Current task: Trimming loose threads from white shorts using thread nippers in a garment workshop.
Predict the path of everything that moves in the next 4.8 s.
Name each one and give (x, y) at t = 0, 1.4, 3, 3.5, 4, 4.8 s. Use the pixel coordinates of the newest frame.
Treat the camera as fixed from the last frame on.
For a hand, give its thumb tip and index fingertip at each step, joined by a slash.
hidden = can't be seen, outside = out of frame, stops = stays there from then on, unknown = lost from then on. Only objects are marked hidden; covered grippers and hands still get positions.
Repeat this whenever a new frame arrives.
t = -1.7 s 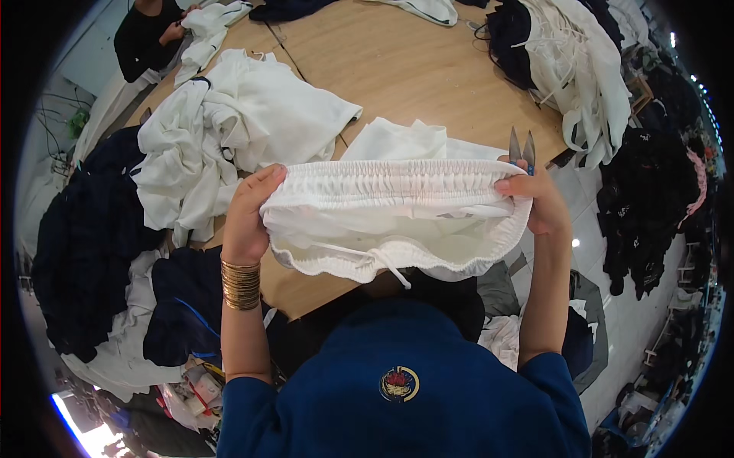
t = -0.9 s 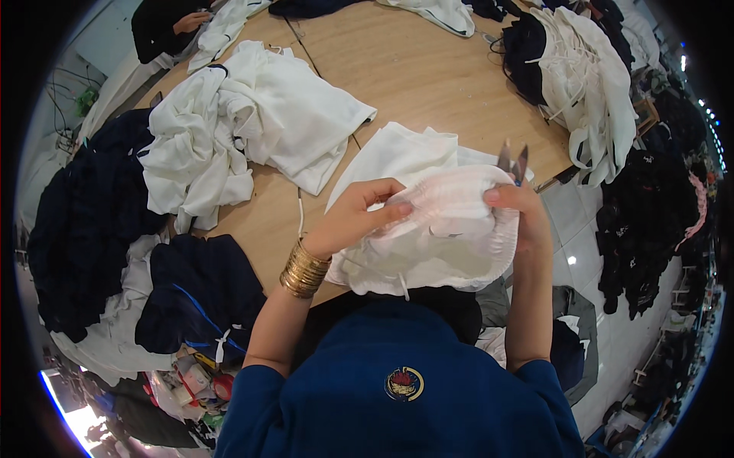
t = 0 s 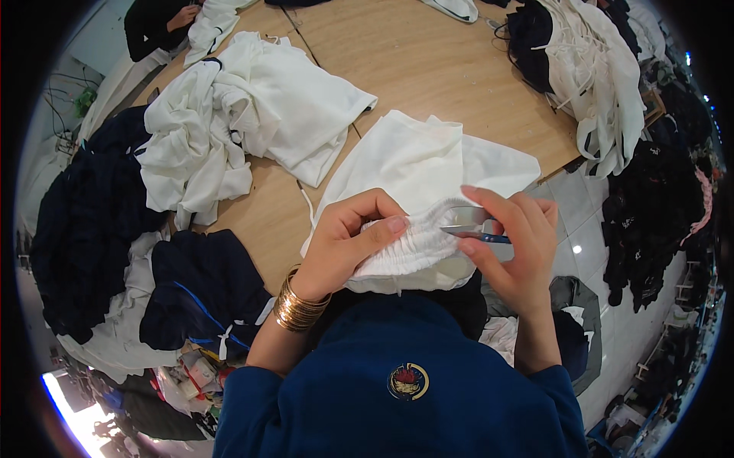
blue-handled thread nippers: (479, 230) (465, 233) stops
right hand: (456, 243)/(471, 198) (449, 242)/(461, 210) (446, 243)/(458, 210) (440, 244)/(453, 209) (443, 248)/(459, 220) (446, 240)/(463, 220)

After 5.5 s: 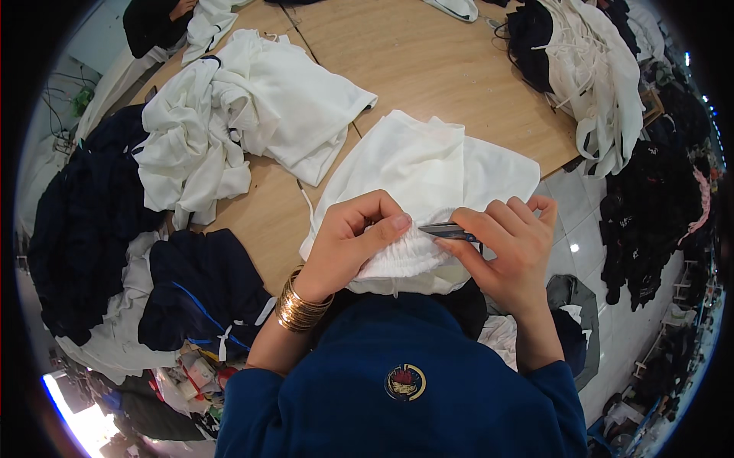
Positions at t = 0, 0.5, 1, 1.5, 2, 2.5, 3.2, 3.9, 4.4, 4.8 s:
blue-handled thread nippers: (461, 234) (455, 239) (452, 240) (464, 237) (476, 213) (473, 227) (462, 238) (466, 250) (488, 223) (483, 264)
left hand: (404, 220)/(401, 231) (405, 211)/(400, 229) (406, 212)/(402, 230) (400, 211)/(402, 222) (418, 227)/(419, 237) (402, 227)/(398, 222) (397, 222)/(395, 221) (410, 227)/(407, 225) (418, 244)/(417, 237) (409, 240)/(406, 238)
right hand: (447, 242)/(464, 221) (440, 250)/(456, 225) (438, 249)/(455, 230) (446, 248)/(463, 226) (467, 213)/(467, 198) (450, 242)/(469, 214) (443, 251)/(465, 227) (442, 234)/(451, 215) (445, 236)/(453, 219) (464, 258)/(456, 276)

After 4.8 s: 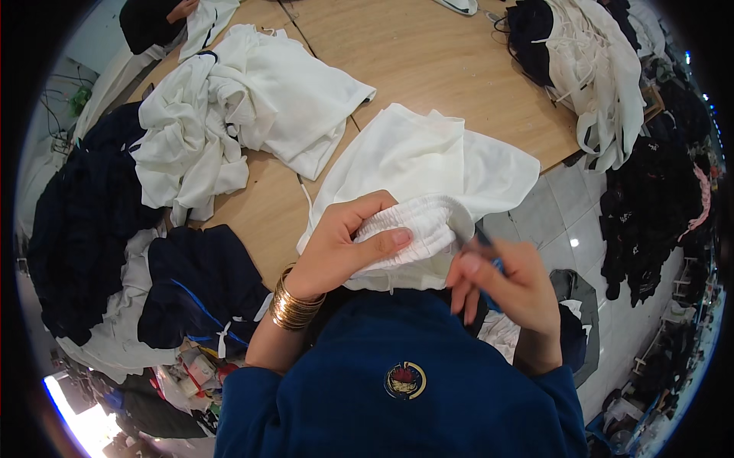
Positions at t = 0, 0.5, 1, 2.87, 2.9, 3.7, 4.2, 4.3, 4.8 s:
blue-handled thread nippers: (484, 259) (468, 268) (469, 267) (466, 261) (466, 260) (483, 254) (473, 241) stops
right hand: (465, 252)/(457, 270) (451, 272)/(453, 296) (452, 272)/(458, 294) (449, 262)/(456, 291) (448, 262)/(455, 290) (469, 262)/(469, 259) (457, 256)/(476, 231) stops

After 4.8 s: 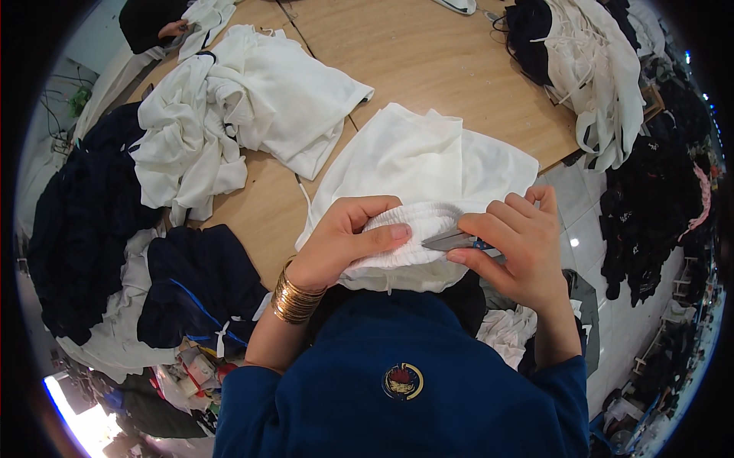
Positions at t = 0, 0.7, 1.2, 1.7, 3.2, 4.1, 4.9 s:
white drawstring shorts: (413, 192) (412, 193) (412, 192) (411, 194) (408, 192) (396, 191) (397, 189)
blue-handled thread nippers: (463, 240) (463, 240) (470, 237) (453, 247) (485, 213) (429, 277) (436, 220)
left hand: (407, 227)/(413, 228) (410, 227)/(416, 227) (404, 225)/(415, 216) (412, 219)/(408, 239) (405, 218)/(403, 246) (347, 193)/(334, 176) (347, 199)/(335, 183)
right hand: (450, 255)/(471, 232) (450, 253)/(471, 231) (452, 251)/(474, 228) (441, 263)/(462, 234) (437, 223)/(448, 208) (415, 259)/(407, 233) (415, 233)/(435, 203)

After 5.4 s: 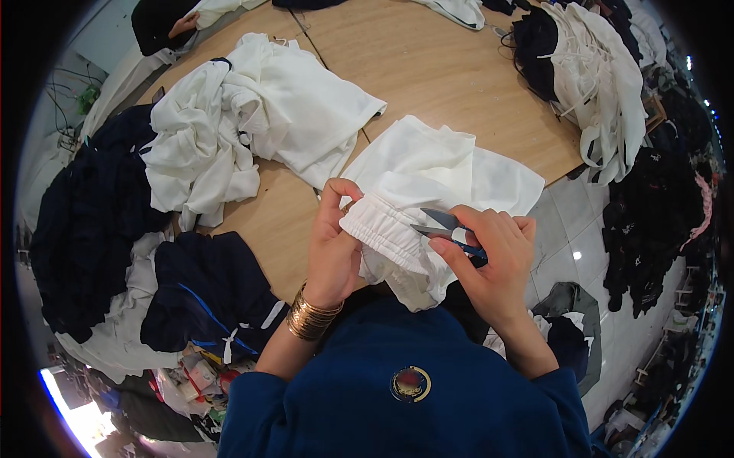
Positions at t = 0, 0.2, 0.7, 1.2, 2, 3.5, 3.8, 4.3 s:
blue-handled thread nippers: (454, 232) (454, 231) (456, 231) (478, 241) (466, 241) hidden (460, 237) (449, 243)
left hand: (369, 211)/(359, 197) (370, 211)/(359, 198) (374, 212)/(358, 195) (376, 216)/(364, 198) (375, 217)/(367, 199) (378, 222)/(372, 203) (379, 221)/(373, 202) (395, 220)/(380, 202)

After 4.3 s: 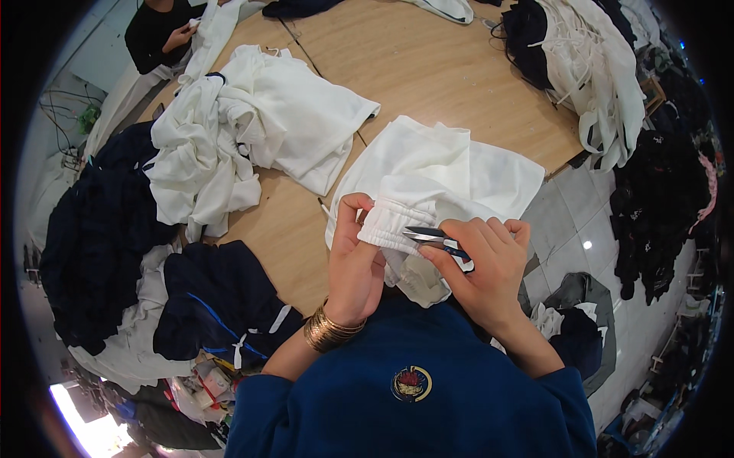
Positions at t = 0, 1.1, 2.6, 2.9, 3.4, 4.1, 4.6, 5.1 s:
blue-handled thread nippers: (443, 240) (488, 211) (494, 214) (485, 227) (469, 235) (465, 235) (482, 238) (487, 212)
left hand: (386, 220)/(371, 204) (415, 249)/(412, 226) (409, 226)/(415, 226) (406, 226)/(407, 224) (411, 229)/(410, 227) (409, 226)/(411, 231) (412, 230)/(418, 225) (420, 241)/(418, 220)
right hand: (429, 248)/(448, 233) (454, 201)/(457, 215) (458, 205)/(458, 212) (456, 235)/(477, 214) (450, 244)/(473, 227) (444, 246)/(468, 227) (444, 240)/(462, 224) (458, 199)/(446, 222)

